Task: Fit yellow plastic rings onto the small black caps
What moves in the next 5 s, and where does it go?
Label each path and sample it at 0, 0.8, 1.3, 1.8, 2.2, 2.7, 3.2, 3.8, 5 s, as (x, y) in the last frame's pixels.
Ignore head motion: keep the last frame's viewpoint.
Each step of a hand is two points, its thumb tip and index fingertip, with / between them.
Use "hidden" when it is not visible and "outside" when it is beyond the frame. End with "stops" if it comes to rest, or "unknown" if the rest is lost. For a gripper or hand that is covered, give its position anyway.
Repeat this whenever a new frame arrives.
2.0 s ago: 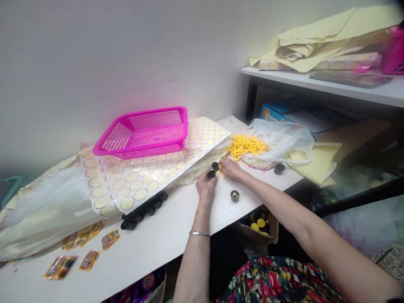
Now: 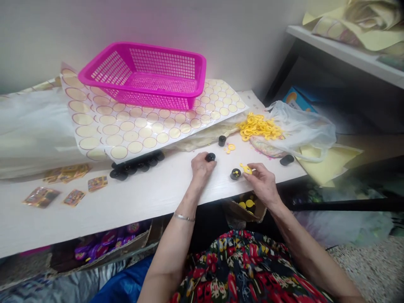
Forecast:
small black cylindrical cap: (235, 174) (235, 173) (235, 176) (235, 174) (236, 174) (236, 174) (238, 179) (252, 204) (257, 210)
small black cylindrical cap: (210, 157) (218, 143) stops
yellow plastic ring with lid: (247, 169) (236, 170) (234, 172) (235, 171) (236, 170) (236, 170) (239, 175) (254, 200) (261, 211)
left hand: (214, 161)/(212, 159) (235, 164)/(231, 167) (241, 167)/(236, 169) (241, 165)/(236, 169) (241, 168)/(240, 172) (241, 163)/(240, 168) (250, 184)/(245, 176) (264, 217)/(266, 199) (257, 213)/(270, 208)
right hand: (245, 172)/(247, 167) (234, 174)/(233, 171) (241, 166)/(236, 168) (240, 166)/(239, 168) (241, 166)/(241, 169) (240, 165)/(240, 168) (247, 173)/(247, 176) (268, 193)/(250, 196) (274, 224)/(256, 194)

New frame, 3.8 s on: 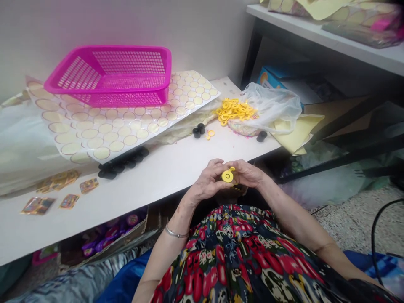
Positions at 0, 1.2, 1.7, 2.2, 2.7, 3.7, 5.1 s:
small black cylindrical cap: (226, 178) (230, 182) (236, 183) (226, 175) (226, 174) (219, 173) (211, 167)
yellow plastic ring with lid: (228, 175) (234, 183) (239, 183) (234, 175) (233, 175) (224, 174) (216, 167)
left hand: (233, 186)/(235, 171) (227, 183)/(237, 177) (235, 185)/(242, 182) (231, 181)/(226, 172) (225, 178)/(226, 168) (217, 174)/(217, 169) (209, 169)/(209, 164)
right hand: (232, 164)/(222, 172) (238, 188)/(226, 169) (237, 191)/(225, 176) (231, 182)/(229, 170) (231, 182)/(226, 169) (227, 177)/(223, 165) (218, 169)/(215, 164)

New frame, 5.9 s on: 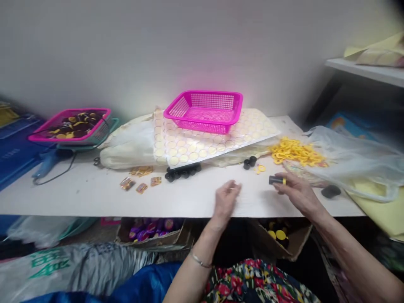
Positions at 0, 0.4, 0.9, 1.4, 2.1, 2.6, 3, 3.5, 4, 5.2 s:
small black cylindrical cap: (276, 180) (291, 140) (281, 227) (275, 224) hidden hidden hidden hidden hidden hidden
yellow plastic ring with lid: (284, 182) (296, 141) (282, 236) (278, 232) stops
small black cylindrical cap: hidden (185, 171) (188, 173) (214, 184) (255, 182) (257, 186) stops
left hand: (236, 186)/(234, 184) (190, 175)/(183, 170) (192, 175)/(187, 171) (221, 187)/(217, 181) (259, 188)/(258, 181) (262, 191)/(261, 183) stops
right hand: (274, 184)/(272, 176) (290, 144)/(286, 142) (290, 235)/(283, 234) (289, 232)/(282, 232) (287, 171)/(284, 171) (273, 180)/(270, 182) (272, 178)/(270, 180) (265, 180)/(262, 182) (262, 183)/(260, 186) (262, 170)/(262, 168)

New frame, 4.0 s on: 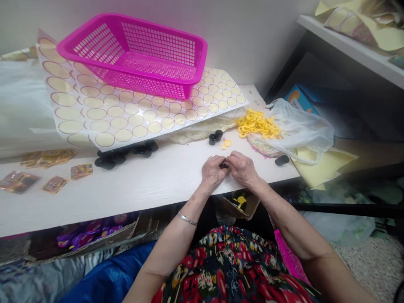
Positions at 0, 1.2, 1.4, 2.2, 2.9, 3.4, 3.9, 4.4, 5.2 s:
small black cylindrical cap: (224, 164) (224, 164) (223, 164) (225, 165) (221, 165) (226, 168) (228, 166) (230, 170) (260, 235)
yellow plastic ring with lid: (227, 144) (225, 144) (238, 145) (243, 153) (225, 161) (228, 163) (228, 160) (232, 164) (265, 235)
left hand: (227, 168)/(227, 164) (227, 170)/(226, 162) (228, 169)/(226, 162) (230, 171)/(226, 164) (223, 168)/(224, 168) (231, 157)/(225, 161) (231, 154)/(226, 160) (237, 172)/(228, 160) (264, 245)/(272, 235)
right hand: (228, 161)/(226, 165) (228, 147)/(228, 145) (240, 148)/(239, 153) (240, 158)/(240, 157) (228, 167)/(226, 168) (230, 159)/(225, 158) (229, 157)/(226, 159) (235, 161)/(236, 163) (272, 222)/(255, 214)

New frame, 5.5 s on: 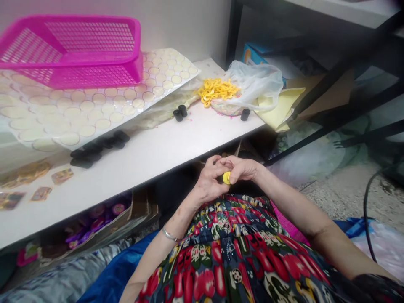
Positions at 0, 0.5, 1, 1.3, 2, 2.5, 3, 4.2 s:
small black cylindrical cap: (222, 178) (220, 178) (219, 173) (217, 171) (203, 175) (218, 165) hidden hidden
yellow plastic ring with lid: (227, 178) (224, 177) (222, 171) (220, 170) (210, 171) (217, 167) hidden hidden
small black cylindrical cap: hidden hidden hidden hidden hidden (76, 160) (77, 164) (195, 130)
left hand: (228, 184)/(236, 176) (231, 183)/(235, 178) (228, 180)/(231, 177) (227, 179)/(226, 171) (209, 180)/(209, 167) (103, 168)/(88, 168) (93, 161)/(85, 162) (200, 135)/(196, 129)
right hand: (232, 184)/(218, 174) (227, 184)/(218, 173) (221, 177)/(216, 170) (221, 176)/(213, 164) (207, 174)/(200, 168) (217, 164)/(218, 164) (214, 162)/(213, 165) (222, 114)/(220, 114)

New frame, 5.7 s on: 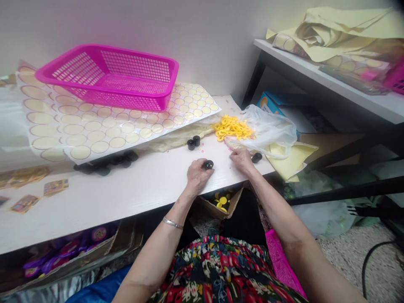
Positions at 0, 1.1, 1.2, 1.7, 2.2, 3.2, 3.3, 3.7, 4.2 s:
yellow plastic ring with lid: hidden hidden hidden hidden hidden (238, 126) (234, 137) (224, 164) (216, 158)
right hand: (233, 156)/(230, 158) (225, 159)/(223, 161) (218, 161)/(216, 164) (212, 164)/(210, 167) (215, 158)/(214, 159) (238, 127)/(236, 131) (236, 135)/(235, 139) (227, 160)/(226, 160) (218, 161)/(220, 158)

